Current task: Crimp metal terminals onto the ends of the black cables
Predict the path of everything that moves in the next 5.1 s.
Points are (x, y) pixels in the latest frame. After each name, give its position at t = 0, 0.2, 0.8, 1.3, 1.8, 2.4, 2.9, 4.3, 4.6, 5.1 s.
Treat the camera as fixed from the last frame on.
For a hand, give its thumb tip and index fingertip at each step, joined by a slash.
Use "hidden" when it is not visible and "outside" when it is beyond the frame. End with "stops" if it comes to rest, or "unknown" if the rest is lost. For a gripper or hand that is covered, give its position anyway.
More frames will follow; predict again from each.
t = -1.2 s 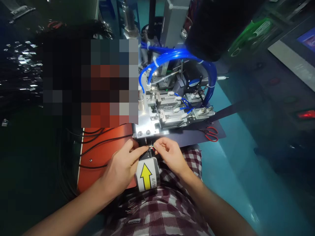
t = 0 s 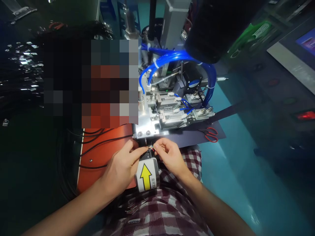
black cable: (96, 168) (95, 168) (94, 167) (95, 167) (93, 167) (92, 168) (91, 169) (86, 177) (82, 172) (84, 168)
left hand: (140, 154)/(149, 148) (140, 155)/(149, 148) (142, 155)/(147, 150) (141, 154)/(149, 149) (139, 155)/(148, 150) (139, 156)/(148, 150) (138, 155)/(147, 149) (123, 171)/(128, 153) (124, 176)/(123, 156) (123, 175)/(124, 155)
right hand: (154, 145)/(156, 150) (154, 145)/(156, 150) (155, 144)/(156, 150) (154, 150)/(155, 156) (156, 144)/(157, 149) (154, 144)/(155, 148) (153, 143)/(155, 150) (153, 143)/(154, 149) (153, 144)/(154, 150) (165, 141)/(160, 148)

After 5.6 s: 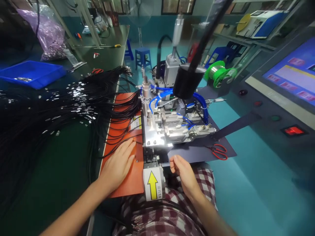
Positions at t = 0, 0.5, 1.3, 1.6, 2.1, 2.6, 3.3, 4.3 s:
black cable: (108, 155) (123, 155) stops
black cable: hidden (120, 193) (113, 176) (113, 175) (113, 179) stops
left hand: (131, 159)/(135, 147) (112, 188)/(116, 194) (159, 169)/(162, 168) (159, 167)/(160, 170) (158, 170)/(160, 173) (157, 166)/(157, 175) (157, 168)/(159, 169) (157, 162)/(156, 172)
right hand: (174, 156)/(171, 163) (178, 157)/(175, 164) (164, 174)/(164, 162) (169, 161)/(169, 169) (165, 171)/(166, 180) (165, 161)/(164, 164) (160, 167)/(161, 171) (165, 168)/(163, 170)

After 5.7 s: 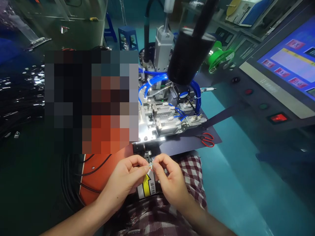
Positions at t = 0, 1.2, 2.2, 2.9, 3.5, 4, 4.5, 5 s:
left hand: (151, 165)/(147, 170) (152, 175)/(151, 176) (152, 166)/(148, 172) stops

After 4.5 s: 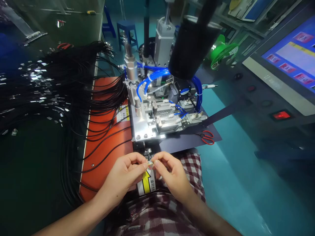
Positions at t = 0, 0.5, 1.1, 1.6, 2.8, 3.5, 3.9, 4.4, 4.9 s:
black cable: (92, 189) (92, 188) (92, 185) (96, 176) stops
left hand: (150, 163)/(146, 169) (151, 163)/(146, 169) (149, 161)/(147, 164) (139, 156)/(149, 152) (138, 156)/(148, 151) (141, 158)/(148, 152) (141, 158)/(148, 154) (141, 157)/(148, 155) (139, 156)/(147, 153)
right hand: (153, 161)/(152, 164) (152, 161)/(153, 167) (154, 158)/(156, 164) (153, 147)/(154, 153) (153, 147)/(154, 152) (153, 149)/(153, 154) (155, 152)/(155, 157) (154, 150)/(155, 156) (154, 150)/(155, 154)

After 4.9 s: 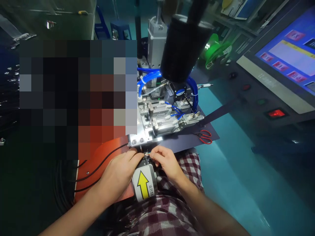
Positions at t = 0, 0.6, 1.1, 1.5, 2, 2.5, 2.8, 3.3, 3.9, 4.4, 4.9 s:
black cable: (91, 186) (85, 189) (85, 190) (86, 189) (85, 193) (90, 192) (87, 194) (82, 190) (87, 180) (78, 171) (85, 167)
left hand: (136, 161)/(144, 158) (133, 163)/(144, 160) (130, 163)/(140, 163) (132, 162)/(140, 163) (128, 168)/(139, 159) (137, 166)/(144, 157) (134, 166)/(143, 157) (119, 188)/(120, 167) (117, 187)/(119, 166) (108, 178)/(118, 175) (85, 204)/(96, 201)
right hand: (151, 154)/(153, 158) (148, 150)/(148, 155) (150, 148)/(151, 156) (147, 150)/(150, 156) (148, 150)/(150, 157) (149, 149)/(150, 156) (148, 150)/(150, 156) (148, 151)/(150, 156) (160, 149)/(157, 157) (166, 152)/(165, 159) (167, 156)/(166, 164)

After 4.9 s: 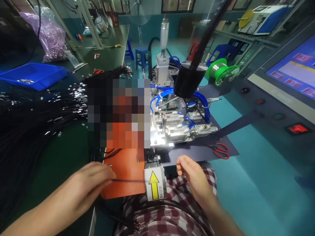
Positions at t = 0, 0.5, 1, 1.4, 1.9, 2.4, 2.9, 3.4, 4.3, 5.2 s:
black cable: (121, 180) (116, 176) (119, 168) (117, 168) (117, 169) (118, 169) (117, 172) (117, 171) (117, 168) (117, 168)
left hand: (113, 181)/(119, 183) (153, 181)/(158, 170) (166, 167)/(162, 172) (159, 160)/(161, 170) (161, 164)/(163, 166) (161, 166)/(162, 170) (162, 164)/(161, 168) (162, 163)/(160, 164) (162, 164)/(160, 169) (162, 164)/(159, 169)
right hand: (178, 158)/(177, 166) (161, 176)/(159, 171) (173, 164)/(169, 163) (171, 159)/(167, 159) (164, 164)/(166, 170) (167, 163)/(167, 168) (161, 169)/(162, 176) (160, 166)/(162, 172) (165, 161)/(165, 169) (165, 163)/(165, 168)

